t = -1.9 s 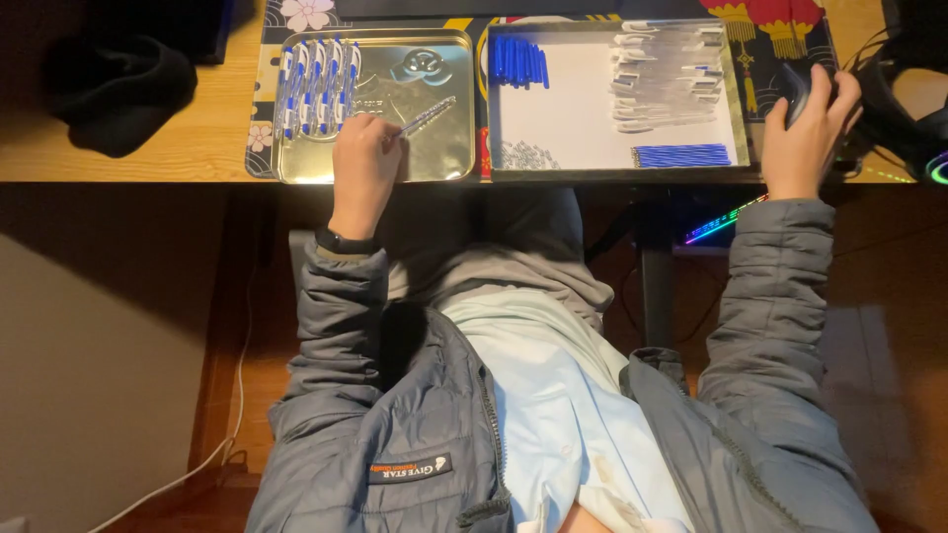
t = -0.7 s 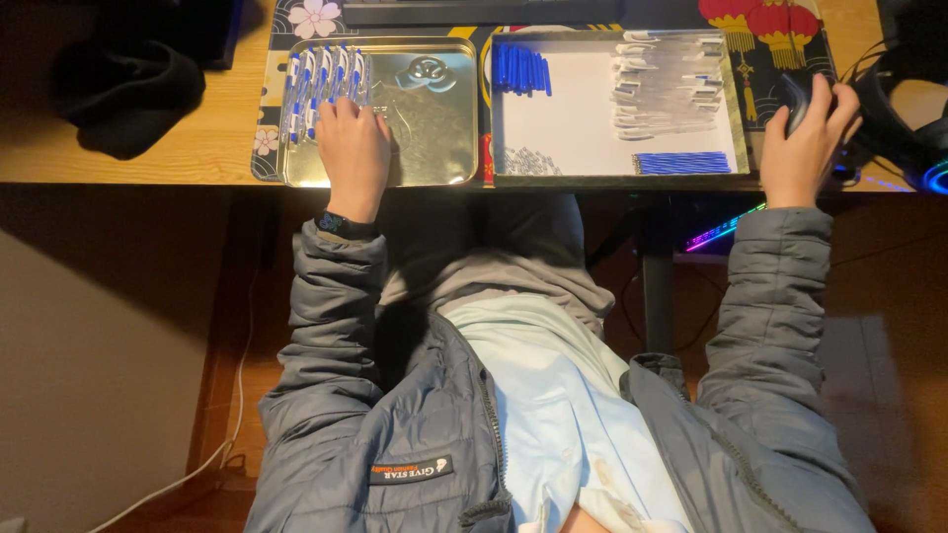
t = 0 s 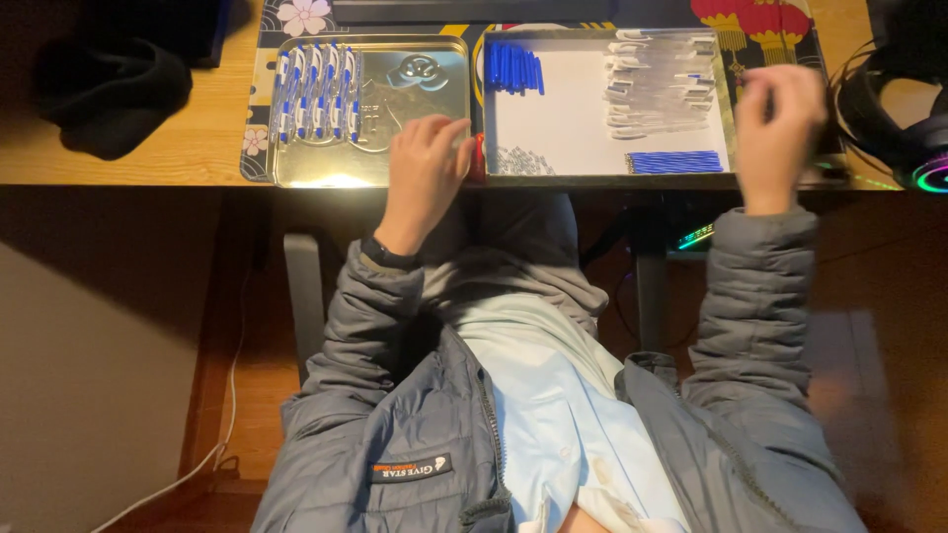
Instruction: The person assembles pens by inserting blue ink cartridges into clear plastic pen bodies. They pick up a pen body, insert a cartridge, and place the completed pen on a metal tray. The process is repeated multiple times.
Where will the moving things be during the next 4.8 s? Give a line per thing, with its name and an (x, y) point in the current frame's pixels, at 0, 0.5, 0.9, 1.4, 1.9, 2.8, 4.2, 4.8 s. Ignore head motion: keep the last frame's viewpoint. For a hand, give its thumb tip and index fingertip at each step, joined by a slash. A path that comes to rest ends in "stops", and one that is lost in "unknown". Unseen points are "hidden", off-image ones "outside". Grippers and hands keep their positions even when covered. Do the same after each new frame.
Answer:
black computer mouse: (794, 104) (798, 112) (798, 112) (798, 112) (788, 108) (773, 101) (769, 100) (745, 95)
clear pen body with white clip: hidden hidden (632, 130) (611, 130) (500, 172) stops
left hand: (468, 144)/(466, 125) (509, 173)/(497, 139) (505, 175)/(492, 140) (521, 180)/(516, 149) (495, 196)/(500, 169) (485, 185)/(491, 165) (488, 183)/(493, 168) (491, 186)/(498, 171)
right hand: (762, 83)/(746, 83) (630, 138)/(631, 119) (626, 134)/(630, 122) (600, 145)/(601, 122) (732, 82)/(726, 69) (759, 112)/(781, 79) (757, 113)/(785, 74) (739, 109)/(752, 73)

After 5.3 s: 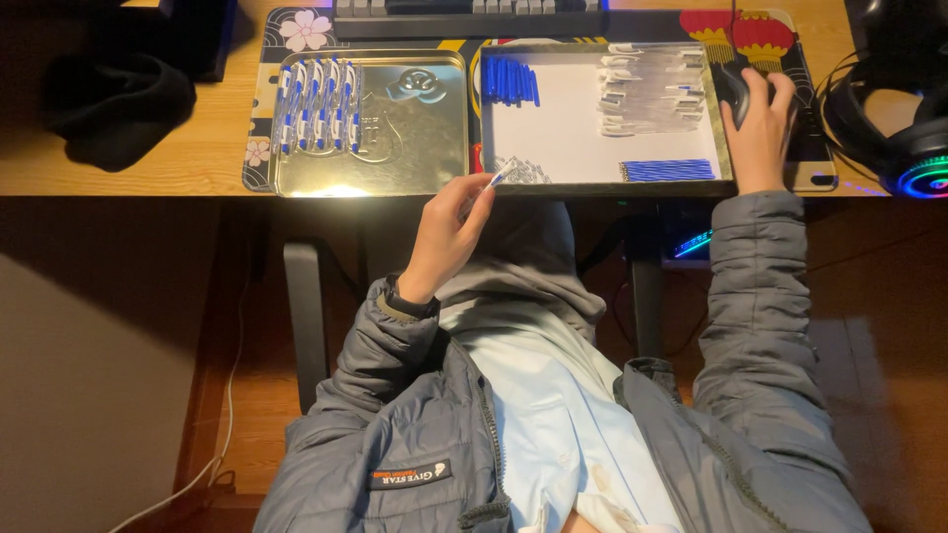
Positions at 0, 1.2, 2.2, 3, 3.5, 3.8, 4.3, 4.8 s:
black computer mouse: (736, 98) (752, 109) stops
clear pen body with white clip: (489, 184) (494, 187) (497, 191) (500, 188) (498, 192) (502, 192) (501, 189) (507, 197)
small metal spring: hidden hidden hidden (544, 154) (543, 141) (524, 174) (517, 173) hidden
left hand: (488, 194)/(495, 182) (492, 200)/(497, 184) (498, 206)/(500, 185) (498, 204)/(502, 179) (499, 205)/(505, 183) stops
right hand: (728, 107)/(744, 74) (525, 166)/(522, 157) (544, 166)/(550, 160) (547, 155)/(557, 150) (540, 150)/(551, 141) (533, 175)/(522, 172) (529, 178)/(518, 175) (526, 191)/(526, 182)

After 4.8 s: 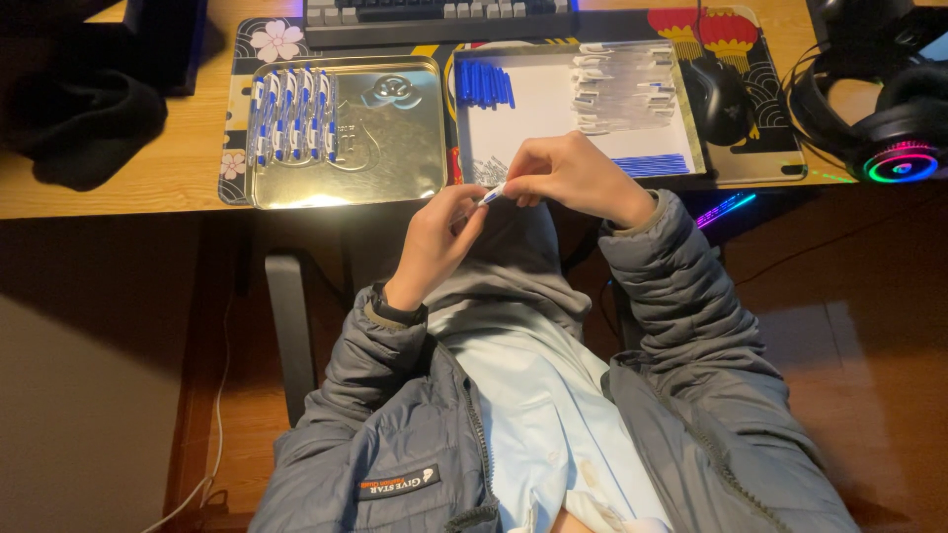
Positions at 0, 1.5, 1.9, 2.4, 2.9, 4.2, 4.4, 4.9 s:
clear pen body with white clip: (486, 198) (455, 172) (454, 178) (493, 219) (464, 196) (464, 195) (453, 192) (458, 199)
thin blue ink cartridge: hidden (627, 157) (596, 141) (533, 218) (526, 191) hidden hidden hidden
left hand: (482, 212)/(485, 194) (457, 190)/(455, 166) (456, 196)/(449, 168) (510, 228)/(508, 215) (474, 199)/(478, 199) (473, 199)/(480, 182) (464, 195)/(467, 175) (470, 202)/(470, 180)
right hand: (505, 192)/(504, 182) (618, 156)/(622, 155) (593, 148)/(583, 124) (529, 221)/(526, 216) (533, 197)/(524, 188) (541, 131)/(533, 108) (537, 101)/(525, 92) (514, 110)/(506, 114)

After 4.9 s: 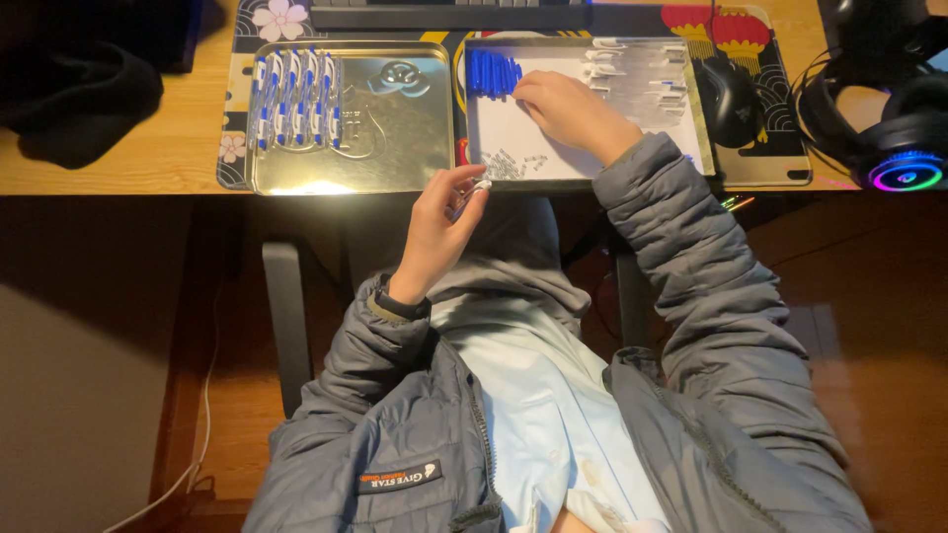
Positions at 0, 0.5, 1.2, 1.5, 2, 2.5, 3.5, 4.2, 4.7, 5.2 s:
clear pen body with white clip: (471, 191) (480, 196) (476, 199) (477, 199) (472, 205) (473, 205) (470, 201) (471, 205) (480, 203) (491, 215)
blue plastic pen plunger: (517, 81) (514, 104) (507, 151) (510, 172) (507, 179) (505, 180) (497, 183) hidden hidden hidden
left hand: (483, 194)/(485, 172) (492, 198)/(497, 179) (490, 200)/(491, 185) (491, 200)/(495, 179) (488, 192)/(499, 183) (493, 198)/(499, 187) (486, 193)/(489, 184) (492, 198)/(496, 187) (497, 205)/(491, 172) (499, 222)/(502, 203)
right hand: (528, 102)/(520, 105) (535, 109)/(522, 101) (516, 138)/(514, 117) (523, 161)/(519, 135) (521, 168)/(514, 149) (524, 169)/(514, 157) (515, 179)/(502, 166) (503, 200)/(491, 194) (503, 205)/(493, 197) (521, 214)/(516, 203)

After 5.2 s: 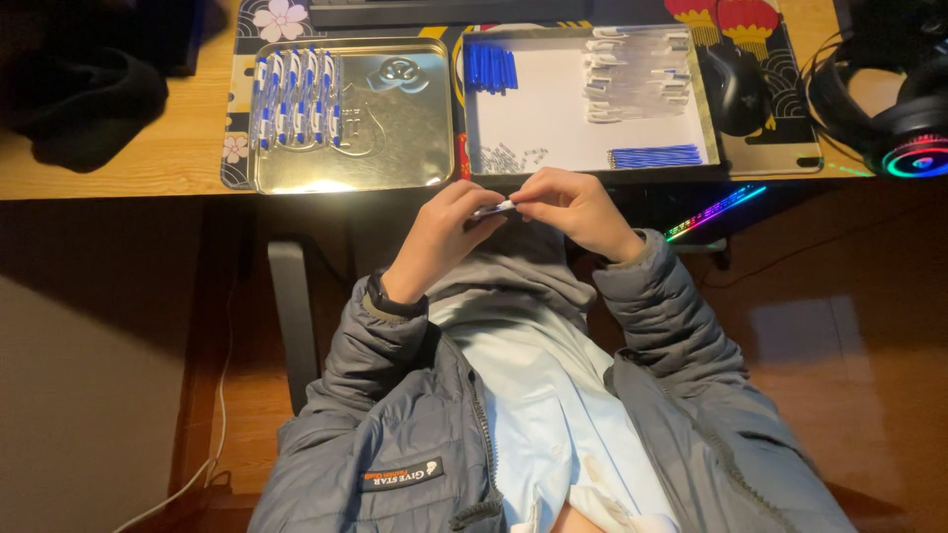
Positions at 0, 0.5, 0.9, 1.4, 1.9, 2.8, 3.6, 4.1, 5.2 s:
black computer mouse: (738, 92) (737, 89) (737, 88) (731, 83) (738, 96) (738, 97) (736, 99) (777, 116) (730, 91)
clear pen body with white clip: (490, 212) (484, 192) (481, 196) (475, 194) (469, 193) (462, 178) (459, 203) (453, 190) (385, 105)
left hand: (499, 218)/(501, 199) (487, 204)/(499, 168) (486, 203)/(500, 178) (486, 202)/(498, 184) (484, 191)/(483, 172) (470, 182)/(465, 167) (467, 189)/(465, 172) (477, 177)/(478, 166) (398, 107)/(396, 96)
right hand: (520, 209)/(515, 199) (718, 91)/(706, 86) (752, 80)/(757, 65) (717, 97)/(733, 61) (732, 98)/(743, 75) (730, 99)/(742, 79) (729, 100)/(741, 80) (770, 118)/(783, 99) (724, 96)/(736, 79)

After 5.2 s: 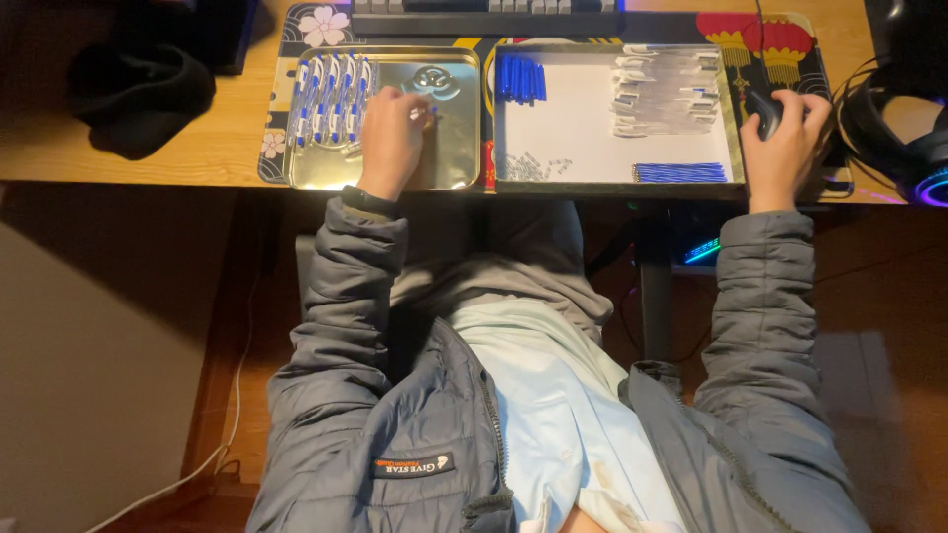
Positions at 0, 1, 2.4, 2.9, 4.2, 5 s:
black computer mouse: (766, 114) (768, 114) (765, 115) (782, 135) stops
clear pen body with white clip: (419, 114) hidden (378, 100) (382, 89) stops
left hand: (431, 116)/(430, 106) (406, 90)/(412, 102) (347, 74)/(359, 67) (511, 199)/(517, 194) (519, 207)/(518, 196) (529, 216)/(532, 204)
right hand: (759, 118)/(772, 102) (761, 116)/(775, 101) (758, 121)/(774, 98) (661, 117)/(660, 112) (549, 125)/(557, 130) (558, 146)/(562, 149)

